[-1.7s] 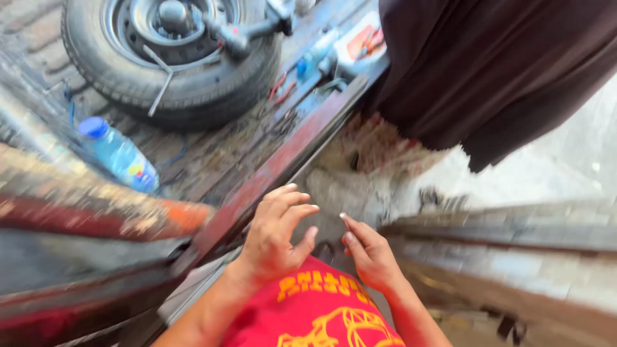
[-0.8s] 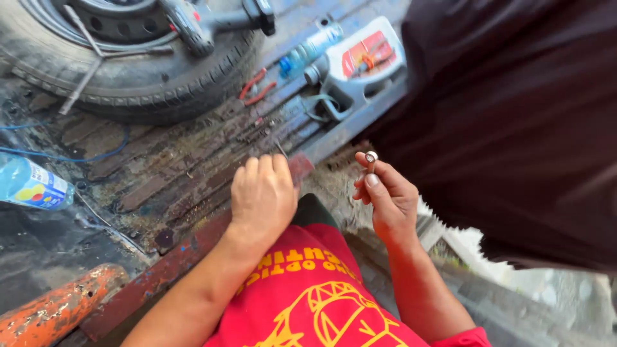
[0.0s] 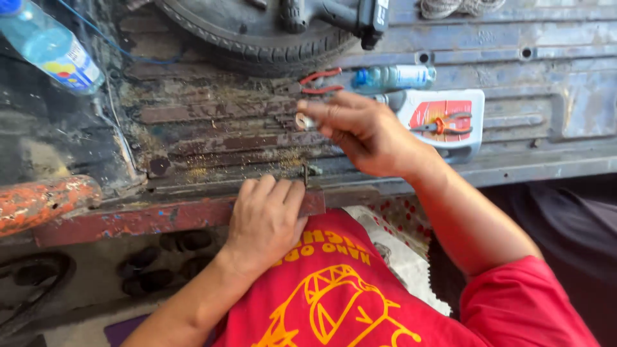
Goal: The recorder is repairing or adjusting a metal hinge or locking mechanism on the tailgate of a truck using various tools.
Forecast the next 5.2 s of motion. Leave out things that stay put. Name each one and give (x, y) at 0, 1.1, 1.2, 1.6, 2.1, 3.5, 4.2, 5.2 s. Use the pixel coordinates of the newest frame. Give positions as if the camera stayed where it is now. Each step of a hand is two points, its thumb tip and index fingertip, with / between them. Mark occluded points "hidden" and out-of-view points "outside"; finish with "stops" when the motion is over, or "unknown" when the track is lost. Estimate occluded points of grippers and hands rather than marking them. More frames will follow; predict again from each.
small silver combination wrench: (308, 122) (314, 131) (337, 143) (314, 147) (318, 152) (308, 163) (316, 164) (314, 166)
left hand: (304, 220)/(302, 186) (313, 212)/(311, 172) (320, 211)/(313, 175) (319, 215)/(319, 181) (323, 214)/(321, 189) (318, 219)/(320, 189) (315, 209)/(321, 186) (315, 212)/(320, 176)
right hand: (330, 126)/(304, 97) (321, 167)/(310, 157) (327, 165)/(316, 153) (328, 146)/(294, 144) (321, 171)/(307, 167) (316, 176)/(320, 166) (320, 160)/(296, 174) (317, 161)/(286, 170)

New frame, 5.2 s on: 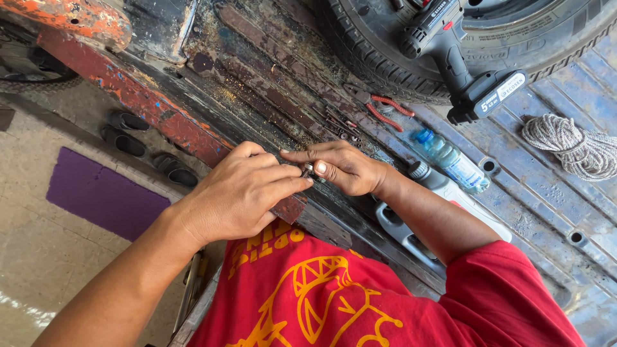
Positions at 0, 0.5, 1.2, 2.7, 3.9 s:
small silver combination wrench: (310, 170) (317, 171) (324, 173) (312, 171) (321, 170)
left hand: (276, 207)/(306, 182) (301, 221)/(303, 167) (300, 221)/(303, 171) (300, 225)/(294, 169) (307, 172)/(310, 167)
right hand: (316, 168)/(286, 152) (313, 173)/(302, 171) (323, 184)/(325, 174) (290, 183)/(295, 169) (329, 179)/(317, 166)

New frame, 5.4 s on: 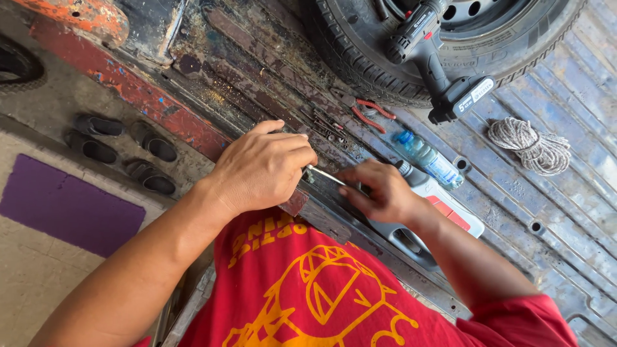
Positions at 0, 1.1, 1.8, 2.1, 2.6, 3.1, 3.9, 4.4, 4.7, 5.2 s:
small silver combination wrench: (328, 175) (317, 173) (317, 167) (307, 167) (306, 172) hidden hidden hidden (309, 173) (330, 186)
left hand: (300, 159)/(307, 161) (298, 163)/(312, 153) (300, 166)/(309, 154) (302, 166)/(307, 157) (304, 169)/(307, 163) (305, 169)/(305, 163) (304, 170)/(303, 162) (303, 170)/(302, 163) (301, 169)/(303, 164) (307, 172)/(306, 164)
right hand: (344, 192)/(339, 179) (325, 190)/(312, 144) (316, 176)/(305, 160) (307, 173)/(302, 168) (304, 173)/(300, 167) (301, 172)/(299, 167) (304, 178)/(299, 166) (304, 170)/(303, 159) (313, 182)/(315, 172) (344, 208)/(323, 165)

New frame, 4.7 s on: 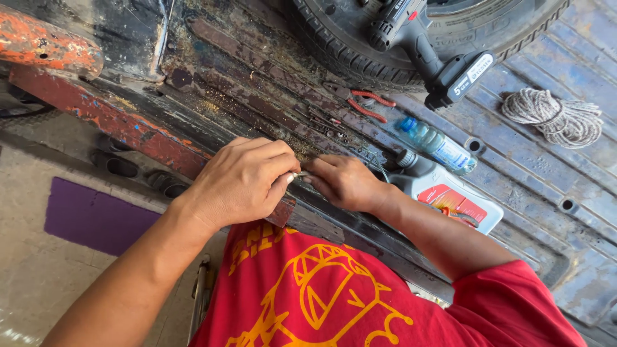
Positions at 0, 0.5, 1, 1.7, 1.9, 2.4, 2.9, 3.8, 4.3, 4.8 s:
small silver combination wrench: (305, 174) (323, 189) (316, 176) (314, 156) (312, 160) (310, 147) (309, 157) outside (456, 7) (457, 17)
left hand: (289, 175)/(291, 170) (295, 178)/(294, 170) (287, 170)/(300, 141) (275, 147)/(269, 117) (277, 144)/(273, 115) (277, 163)/(273, 139) (290, 191)/(276, 162) (287, 179)/(270, 146) (290, 178)/(271, 143) (290, 179)/(270, 138)
right hand: (310, 183)/(311, 173) (338, 211)/(313, 168) (328, 198)/(308, 152) (304, 177)/(299, 165) (301, 177)/(299, 169) (313, 162)/(318, 157) (309, 162)/(303, 153) outside outside outside

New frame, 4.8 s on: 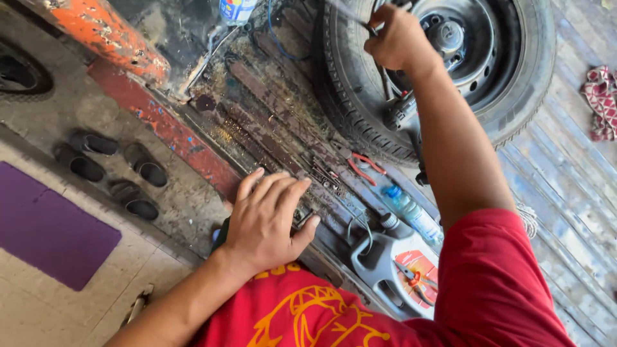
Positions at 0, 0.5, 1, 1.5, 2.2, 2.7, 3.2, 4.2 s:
small silver combination wrench: (456, 123) (463, 140) stops
Y-shaped three-way socket wrench: (374, 31) (388, 157) (379, 175) (378, 175) (391, 167) (388, 177) (395, 177) (376, 180)
left hand: (316, 218)/(306, 179) (314, 174)/(308, 140) (320, 177)/(312, 142) (321, 177)/(313, 142) (314, 178)/(314, 144) (318, 178)/(329, 161) (309, 215)/(331, 199) (303, 223)/(319, 214)
right hand: (372, 44)/(373, 25) (384, 167)/(394, 152) (376, 183)/(385, 173) (376, 181)/(381, 168) (392, 176)/(385, 145) (383, 180)/(381, 144) (388, 182)/(388, 174) (370, 189)/(370, 185)

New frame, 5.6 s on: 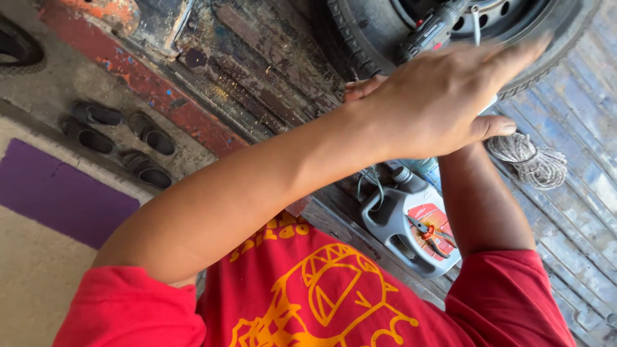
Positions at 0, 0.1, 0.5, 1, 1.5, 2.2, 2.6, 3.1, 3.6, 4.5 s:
left hand: (502, 123)/(529, 50) (495, 118)/(494, 89) (461, 90)/(477, 84) (386, 19)/(382, 19) (378, 83)/(354, 76) (390, 131)/(383, 118) (384, 126)/(373, 119) (370, 122)/(373, 108) (346, 147)/(332, 142) (343, 142)/(325, 147)
right hand: (366, 108)/(350, 99) (365, 104)/(345, 98) (353, 105)/(336, 96) (383, 137)/(379, 113) (412, 143)/(398, 116) (411, 139)/(394, 117) (475, 109)/(403, 42) (378, 122)/(362, 60) (360, 118)/(345, 96) (408, 91)/(393, 90)

